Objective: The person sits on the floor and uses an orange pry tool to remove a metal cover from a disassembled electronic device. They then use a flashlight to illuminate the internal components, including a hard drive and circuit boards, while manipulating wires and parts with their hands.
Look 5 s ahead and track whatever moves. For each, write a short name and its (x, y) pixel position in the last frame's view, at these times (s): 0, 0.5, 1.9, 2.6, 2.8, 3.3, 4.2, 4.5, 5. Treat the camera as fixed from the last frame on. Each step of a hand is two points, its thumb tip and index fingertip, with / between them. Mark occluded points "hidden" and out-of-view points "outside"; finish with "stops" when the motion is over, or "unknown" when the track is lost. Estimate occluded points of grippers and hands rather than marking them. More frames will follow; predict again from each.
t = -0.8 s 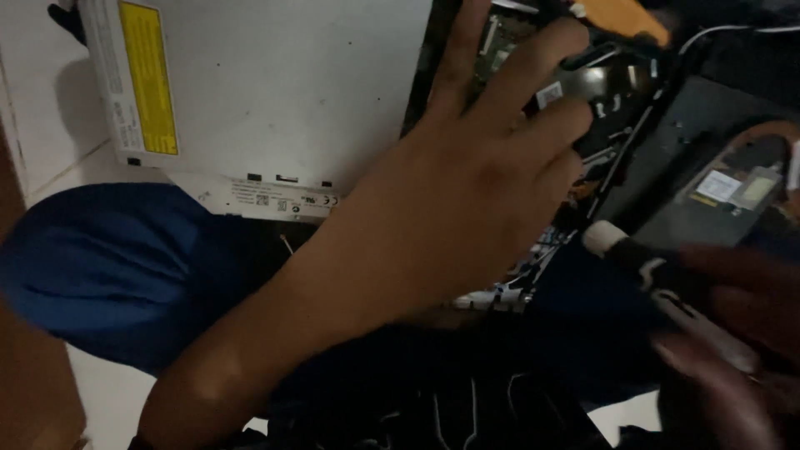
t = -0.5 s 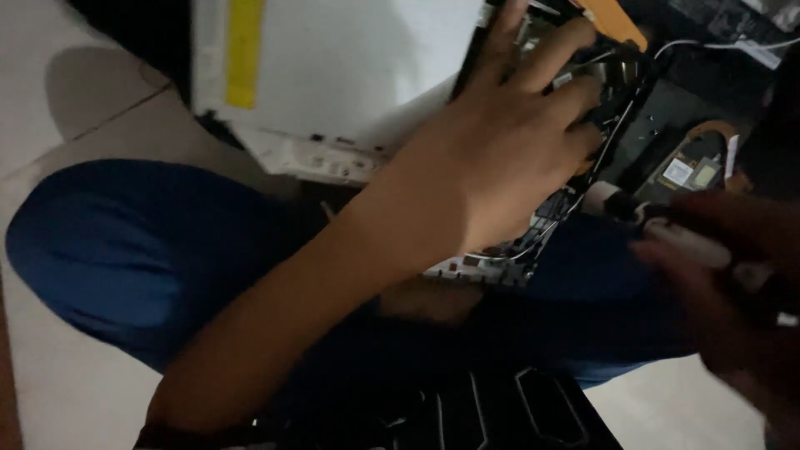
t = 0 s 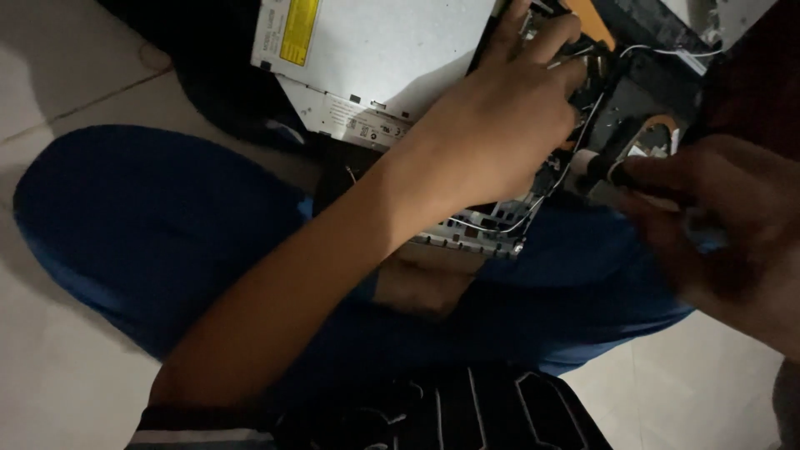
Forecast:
black and white screwdriver: (631, 181) (644, 178) (654, 176) (679, 176) (692, 177) (694, 179) (767, 151) (770, 157) (765, 159)
left hand: (525, 130)/(537, 141) (526, 132)/(538, 142) (532, 138)/(542, 140) (535, 136)/(546, 139) (530, 143)/(549, 136) (552, 154)/(548, 156) (616, 151)/(604, 160) (608, 164)/(607, 159) (622, 136)/(618, 136)
right hand: (626, 205)/(635, 168) (639, 191)/(666, 149) (633, 207)/(681, 150) (672, 190)/(705, 142) (691, 191)/(725, 136) (700, 186)/(747, 155) (782, 146)/(794, 145) (779, 157)/(798, 152) (779, 160)/(793, 154)

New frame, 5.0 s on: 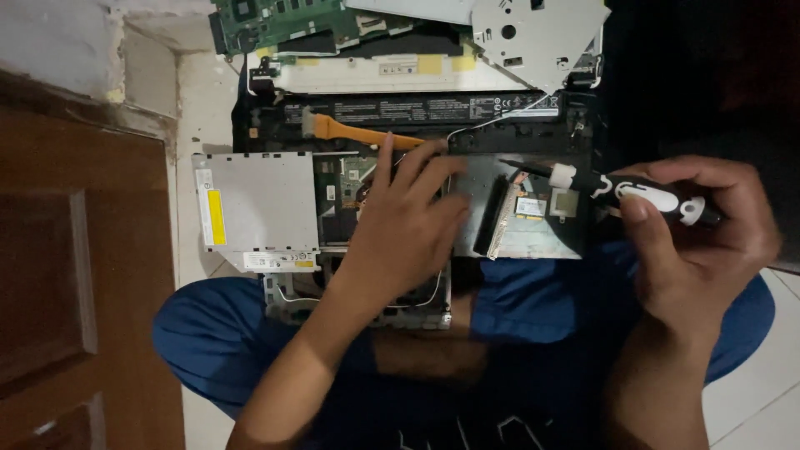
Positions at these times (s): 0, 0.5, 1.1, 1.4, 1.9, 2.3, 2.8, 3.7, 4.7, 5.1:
black and white screwdriver: (621, 190) (630, 193) (639, 191) (638, 190) (645, 190) (642, 191) (641, 191) (761, 254) (689, 194) (642, 213)
copper heat pipe heatsink: (530, 172) (530, 172) (530, 172) (530, 172) (530, 172) (530, 172) (530, 172) (530, 172) (560, 177) (571, 193)
left hand: (468, 212)/(462, 213) (486, 181)/(476, 185) (486, 187)/(483, 187) (490, 182)/(484, 184) (501, 191)/(506, 178) (509, 206)/(513, 177) (508, 216)/(510, 181) (470, 203)/(480, 190) (500, 171)/(510, 166) (506, 166)/(495, 163)
right hand: (628, 190)/(663, 173) (637, 192)/(670, 176) (647, 188)/(682, 174) (644, 187)/(677, 175) (654, 188)/(686, 176) (650, 190)/(682, 177) (647, 189)/(682, 176) outside (644, 201)/(660, 190) (600, 228)/(610, 221)

